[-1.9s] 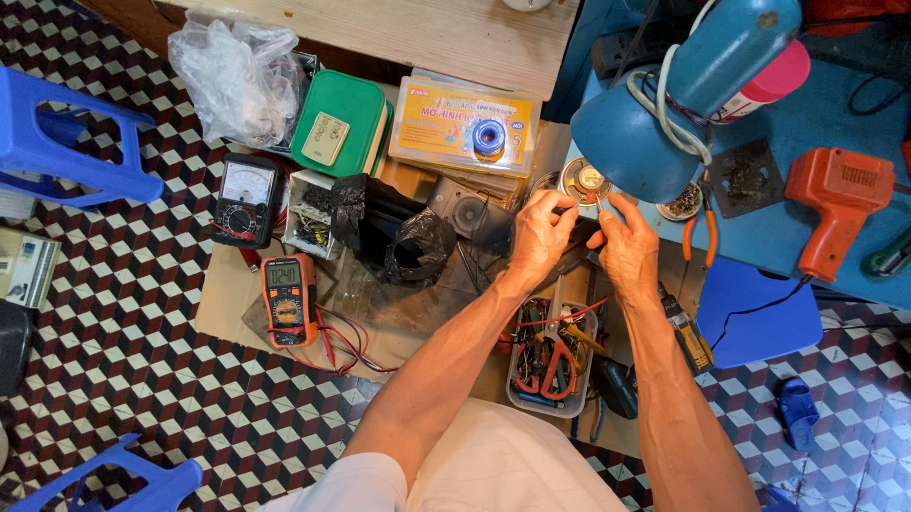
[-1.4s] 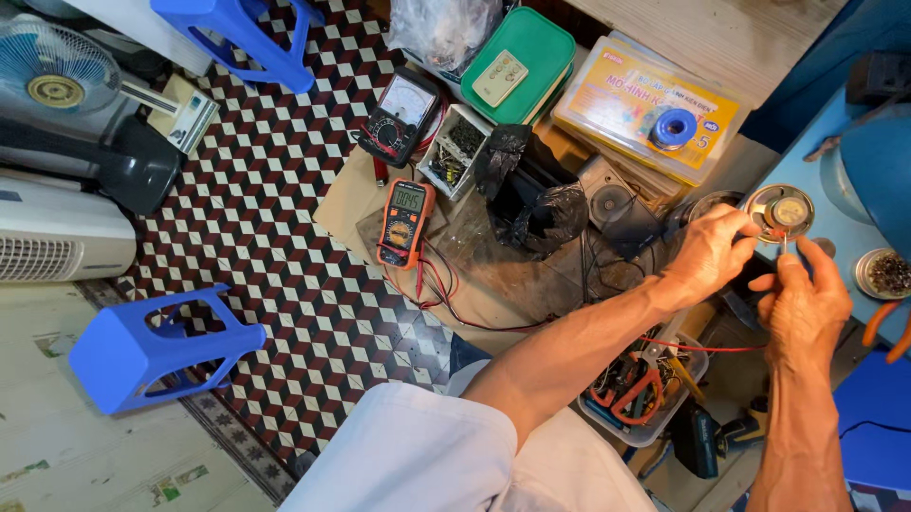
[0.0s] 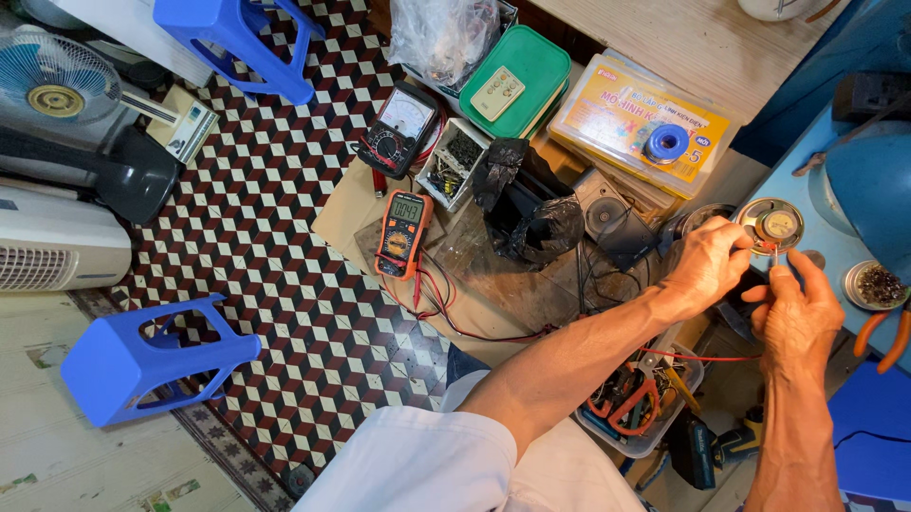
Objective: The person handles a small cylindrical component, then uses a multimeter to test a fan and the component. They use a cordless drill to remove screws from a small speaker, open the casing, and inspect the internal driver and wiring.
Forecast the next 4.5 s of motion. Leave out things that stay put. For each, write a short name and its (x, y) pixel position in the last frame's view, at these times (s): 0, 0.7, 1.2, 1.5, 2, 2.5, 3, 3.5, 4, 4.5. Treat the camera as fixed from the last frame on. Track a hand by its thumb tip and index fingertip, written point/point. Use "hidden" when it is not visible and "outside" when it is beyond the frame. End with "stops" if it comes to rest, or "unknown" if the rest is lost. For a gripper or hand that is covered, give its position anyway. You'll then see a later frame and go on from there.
small black speaker box: (609, 219) (609, 219) (609, 219) (609, 219) (609, 219) (609, 219) (587, 209) (594, 199) (518, 212) (546, 289)
red multimeter probe: (776, 259) (775, 261) (776, 259) (775, 259) (769, 257) (627, 333) (585, 370) (569, 359) (564, 344) (566, 359)
black multimeter probe: (744, 247) (745, 248) (746, 246) (744, 246) (738, 246) (625, 322) (581, 361) (565, 355) (555, 334) (560, 339)
left hand: (744, 250)/(743, 247) (745, 253)/(746, 245) (745, 254)/(747, 246) (744, 254)/(746, 245) (739, 249)/(739, 242) (639, 292)/(635, 287) (568, 229)/(600, 181) (567, 227)/(611, 184) (547, 194)/(533, 207) (522, 250)/(544, 299)
right hand: (776, 270)/(783, 252) (776, 271)/(785, 253) (777, 270)/(787, 253) (776, 271)/(785, 253) (770, 268)/(775, 250) (626, 332)/(611, 338) (573, 364)/(563, 361) (555, 361)/(544, 362) (554, 354)/(575, 344) (645, 293)/(613, 275)

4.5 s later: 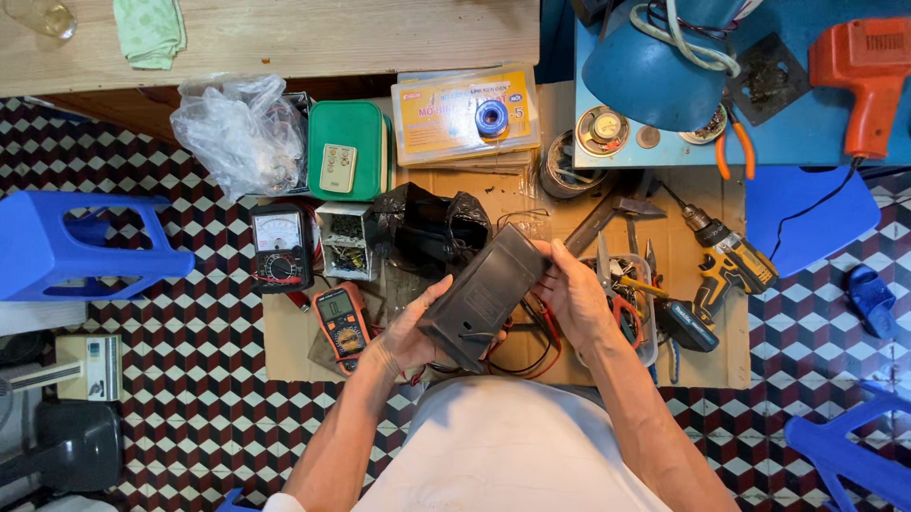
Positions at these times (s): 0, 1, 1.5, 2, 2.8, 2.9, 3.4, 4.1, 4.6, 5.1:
small black speaker box: (484, 296) (440, 209) (443, 225) (469, 229) (498, 223) (492, 223) (484, 238) (447, 236) (483, 237) (492, 251)
yellow and black cordless drill: (735, 255) (735, 255) (735, 255) (735, 255) (768, 275) (793, 297) (814, 350) (759, 342) (740, 334) (678, 289)
left hand: (446, 277)/(491, 299) (420, 221)/(442, 219) (421, 236)/(434, 225) (436, 224)/(468, 225) (449, 200)/(506, 209) (442, 196)/(505, 208) (439, 204)/(487, 206) (420, 221)/(494, 220) (483, 229)/(486, 231) (475, 231)/(482, 244)
right hand: (559, 243)/(528, 243) (696, 265)/(680, 261) (786, 226)/(779, 230) (728, 290)/(723, 300) (719, 301)/(742, 296) (736, 325)/(769, 315) (766, 370)/(752, 347) (708, 355)/(726, 317) (684, 350)/(696, 318) (633, 310)/(644, 286)

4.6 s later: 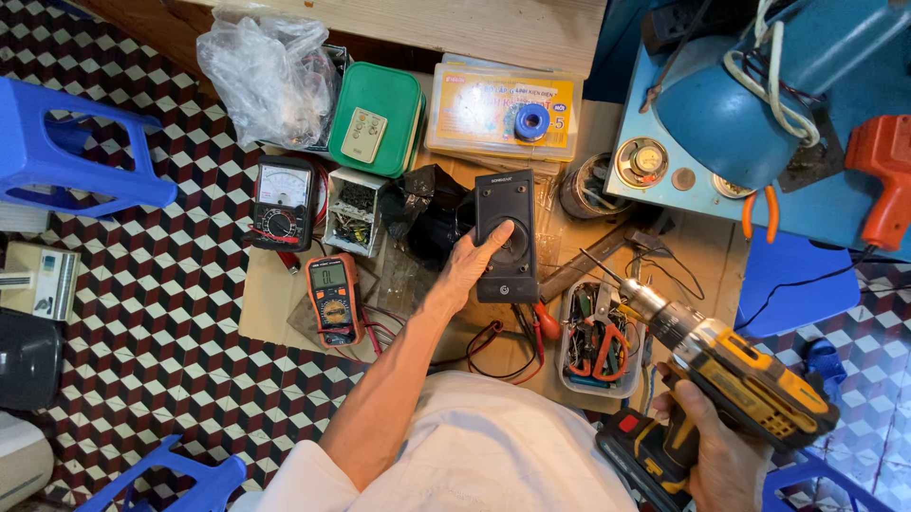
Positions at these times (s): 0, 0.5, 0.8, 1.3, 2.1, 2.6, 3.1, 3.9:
small black speaker box: (505, 236) (511, 252) (509, 246) (518, 249) (579, 205) (600, 204) (598, 202) (594, 210)
yellow and black cordless drill: (743, 381) (696, 327) (701, 332) (694, 332) (657, 308) (663, 312) stops
left hand: (504, 228)/(502, 230) (495, 228)/(495, 242) (488, 226)/(497, 238) (506, 240)/(499, 238) (555, 205)/(557, 195) (574, 200)/(577, 189) (573, 200)/(581, 191) (567, 205)/(575, 202)
right hand: (683, 385)/(699, 356) (644, 338)/(658, 317) (657, 341)/(674, 320) (662, 335)/(658, 319) (634, 336)/(642, 350) (604, 263)/(650, 207) (581, 268)/(615, 215) (578, 271)/(609, 221)

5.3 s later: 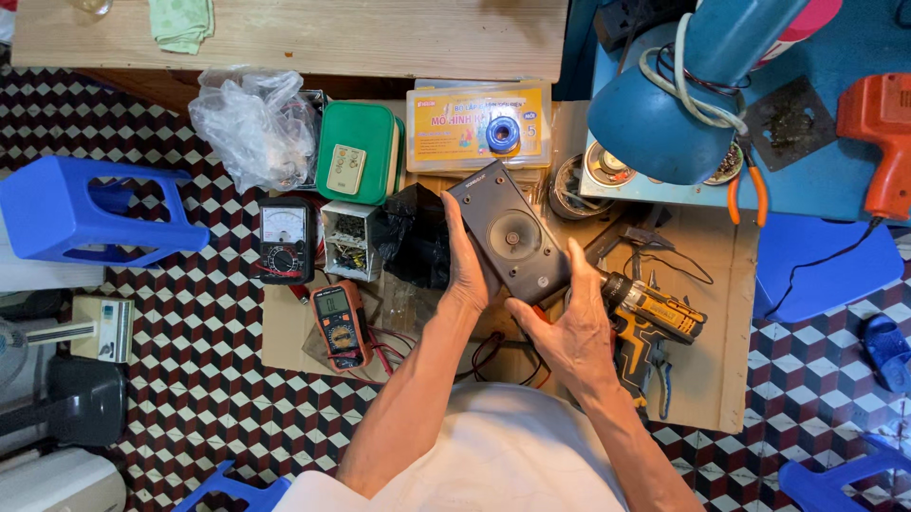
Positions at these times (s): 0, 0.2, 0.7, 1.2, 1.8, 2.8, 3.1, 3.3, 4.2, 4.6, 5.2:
small black speaker box: (510, 233) (489, 244) (486, 267) (464, 275) (471, 294) (467, 299) (463, 300) (462, 302) (466, 302) stops
yellow and black cordless drill: (659, 309) (659, 309) (658, 309) (733, 395) (614, 330) (585, 330) (580, 330) (579, 328) (555, 328) (554, 330) (548, 333)
left hand: (441, 197)/(503, 190) (423, 202)/(470, 194) (430, 217)/(462, 213) (416, 228)/(439, 225) (432, 241)/(457, 243) (437, 246)/(478, 275) (435, 246)/(479, 267) (434, 245)/(479, 265) (431, 245)/(486, 255) stops
right hand: (514, 307)/(575, 244) (599, 340)/(621, 333) (614, 340)/(632, 340) (667, 408)/(677, 373) (571, 348)/(573, 333) (546, 354)/(559, 318) (540, 357)/(551, 318) (537, 355)/(547, 320) (518, 356)/(531, 332) stops

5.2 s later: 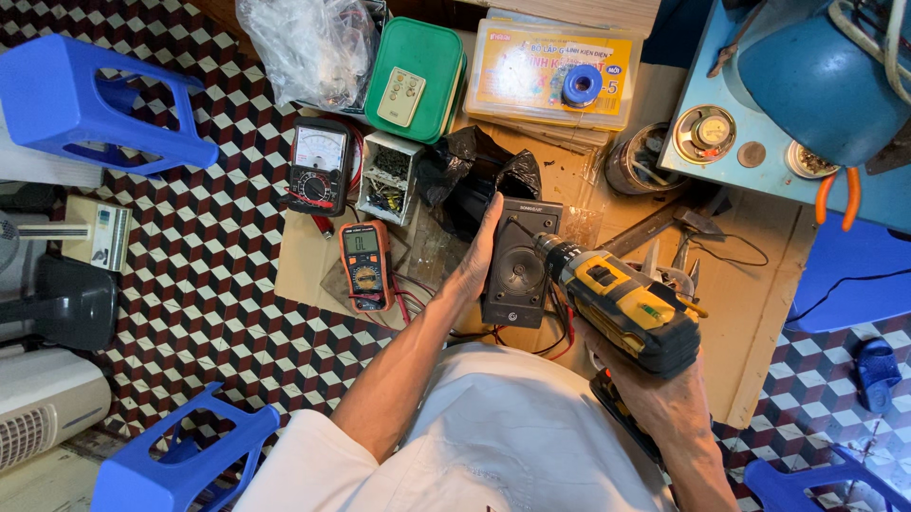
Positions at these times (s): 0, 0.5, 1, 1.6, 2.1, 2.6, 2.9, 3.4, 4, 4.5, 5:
yellow and black cordless drill: (628, 307) (632, 312) (631, 312) (631, 311) (630, 310) (628, 309) (627, 310) (675, 293) (694, 297) (698, 293) (705, 289)
left hand: (493, 199)/(535, 214) (503, 198)/(553, 220) (503, 200)/(552, 220) (503, 203)/(549, 221) (503, 202)/(550, 221) (502, 203)/(548, 221) (501, 203)/(547, 219) (510, 208)/(535, 243) (522, 204)/(505, 247) (523, 202)/(509, 244) (530, 196)/(508, 235)
right hand: (582, 332)/(601, 296) (586, 337)/(605, 300) (587, 336)/(601, 306) (585, 334)/(600, 306) (586, 333)/(600, 304) (583, 335)/(598, 306) (583, 333)/(598, 308) (612, 313)/(613, 309) (631, 313)/(636, 307) (632, 311)/(641, 296) (640, 303)/(645, 294)

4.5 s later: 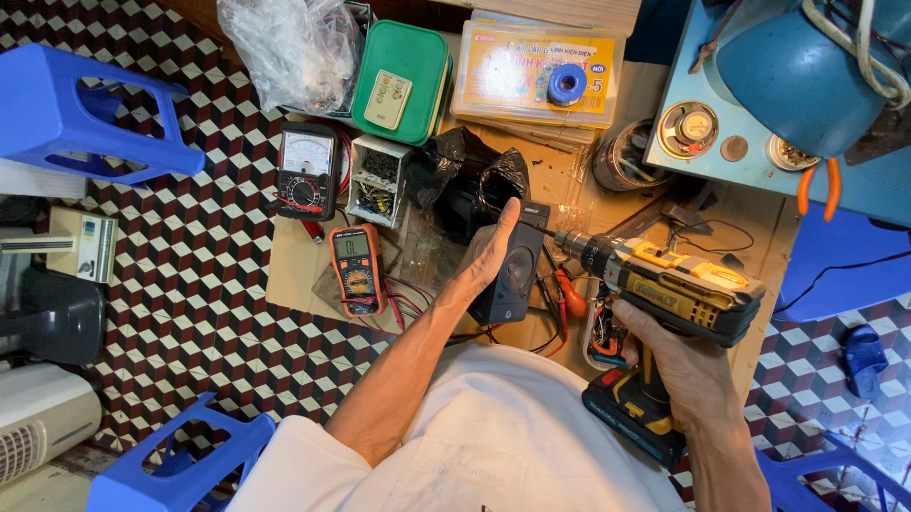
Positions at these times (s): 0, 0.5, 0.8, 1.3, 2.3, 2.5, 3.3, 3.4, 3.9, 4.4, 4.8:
small black speaker box: (512, 263) (515, 257) (512, 242) (513, 239) (509, 235) (511, 233) (509, 233) (508, 233) (501, 229) (496, 207) (494, 204)
yellow and black cordless drill: (682, 289) (689, 284) (691, 267) (692, 260) (699, 259) (699, 258) (695, 254) (694, 255) (701, 257) (685, 290) (681, 289)
left hand: (510, 203)/(498, 245) (516, 197)/(496, 236) (494, 179)/(515, 207) (497, 176)/(514, 196) (508, 172)/(487, 213) (509, 172)/(507, 202) (505, 173)/(483, 211) (505, 172)/(482, 212) (490, 166)/(503, 187) (462, 153)/(464, 144) (458, 150)/(462, 141)
right hand: (618, 308)/(627, 293) (625, 300)/(631, 291) (630, 286)/(637, 275) (635, 279)/(643, 267) (641, 276)/(647, 268) (643, 273)/(650, 264) (637, 274)/(644, 259) (637, 274)/(643, 261) (644, 272)/(644, 260) (631, 306)/(631, 290) (629, 308)/(631, 294)

